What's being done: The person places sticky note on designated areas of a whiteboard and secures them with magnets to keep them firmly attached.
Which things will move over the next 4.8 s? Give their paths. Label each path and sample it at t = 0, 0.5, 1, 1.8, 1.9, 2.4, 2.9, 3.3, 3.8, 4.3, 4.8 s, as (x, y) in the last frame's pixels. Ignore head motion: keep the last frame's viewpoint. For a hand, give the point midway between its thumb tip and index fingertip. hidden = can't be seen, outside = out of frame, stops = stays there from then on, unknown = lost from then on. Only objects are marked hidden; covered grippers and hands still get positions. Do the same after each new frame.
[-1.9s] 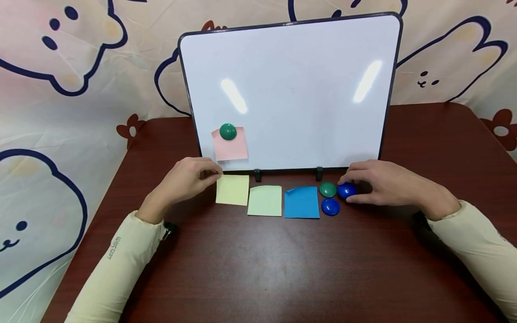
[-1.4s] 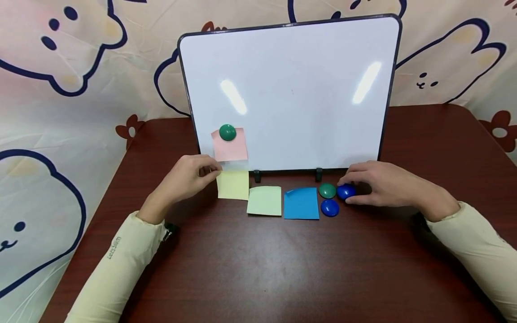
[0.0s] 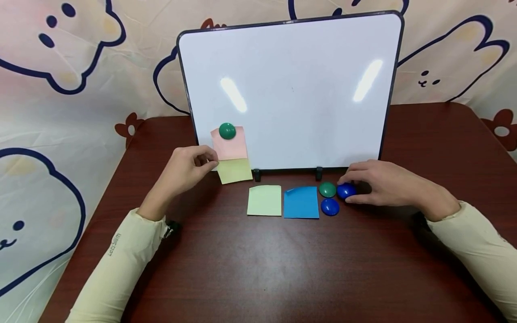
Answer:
yellow sticky note: (235, 170) (236, 170) (242, 164) (252, 155) (253, 154) (256, 155) (263, 150) (264, 148) (267, 145) (264, 142) (264, 141)
round blue magnet: (347, 190) (347, 190) (347, 190) (347, 191) (347, 191) (345, 184) stops
left hand: (212, 162) (213, 159) (220, 153) (231, 144) (232, 144) (235, 144) (241, 140) (241, 139) (246, 134) (243, 128) (243, 127)
right hand: (338, 194) (337, 194) (338, 195) (338, 194) (338, 194) (336, 187) stops

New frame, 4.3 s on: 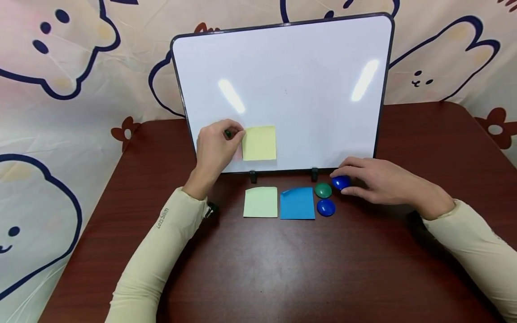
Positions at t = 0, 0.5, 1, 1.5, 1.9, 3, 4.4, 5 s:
round blue magnet: (341, 182) (339, 182) (338, 181) (339, 179) (336, 175) (317, 168) (304, 157) (298, 155)
right hand: (333, 186) (331, 187) (331, 185) (330, 182) (328, 178) (310, 172) (297, 162) (291, 159)

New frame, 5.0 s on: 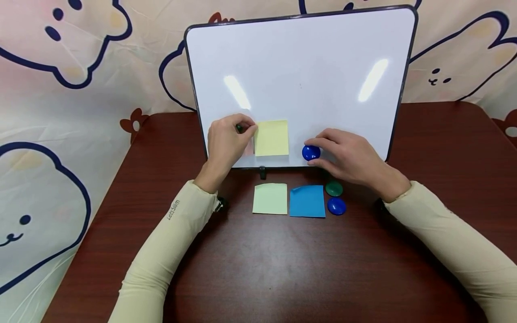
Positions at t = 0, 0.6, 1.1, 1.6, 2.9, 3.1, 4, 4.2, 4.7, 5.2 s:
round blue magnet: (311, 153) (304, 148) (300, 146) (296, 141) (288, 135) (285, 134) (280, 132) (280, 132) (276, 128) (272, 126)
right hand: (304, 156) (297, 153) (293, 150) (288, 145) (279, 138) (277, 137) (273, 135) (273, 134) (268, 130) (265, 128)

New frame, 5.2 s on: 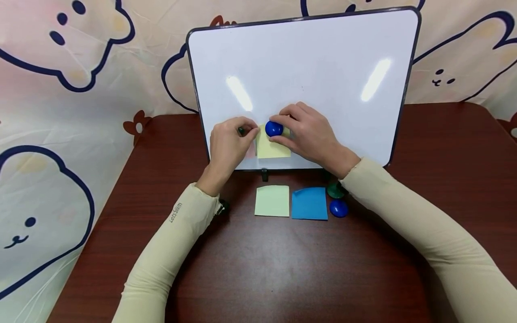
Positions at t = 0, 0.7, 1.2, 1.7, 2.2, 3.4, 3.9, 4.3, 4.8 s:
left hand: (253, 127) (253, 127) (253, 127) (253, 127) (252, 129) (252, 182) (253, 190) stops
right hand: (266, 130) (266, 130) (273, 134) (287, 150) (303, 162) (327, 188) (330, 195) stops

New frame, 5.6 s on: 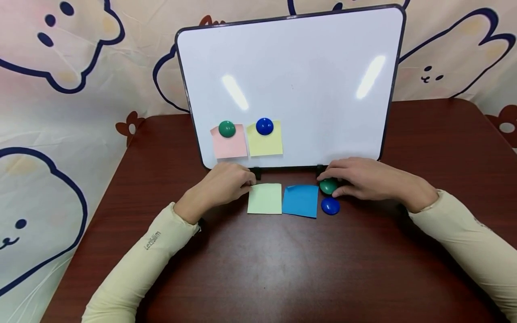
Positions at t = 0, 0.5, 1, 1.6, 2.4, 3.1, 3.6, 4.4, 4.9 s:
light green sticky note: (265, 198) (265, 199) (261, 194) (263, 182) (263, 174) (262, 171) (266, 171) (271, 167) (273, 159)
left hand: (246, 189) (247, 187) (245, 181) (243, 171) (241, 164) (241, 160) (244, 159) (248, 153) (251, 145)

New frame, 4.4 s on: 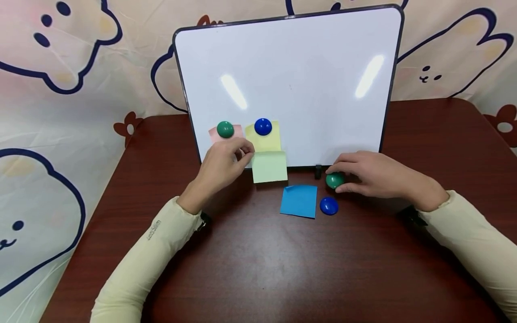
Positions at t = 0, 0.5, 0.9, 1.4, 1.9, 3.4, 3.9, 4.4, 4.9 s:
light green sticky note: (270, 167) (272, 159) (274, 156) (279, 154) (281, 151) (297, 142) (300, 140) stops
left hand: (247, 153) (249, 146) (251, 142) (257, 140) (259, 137) (275, 128) (278, 127) stops

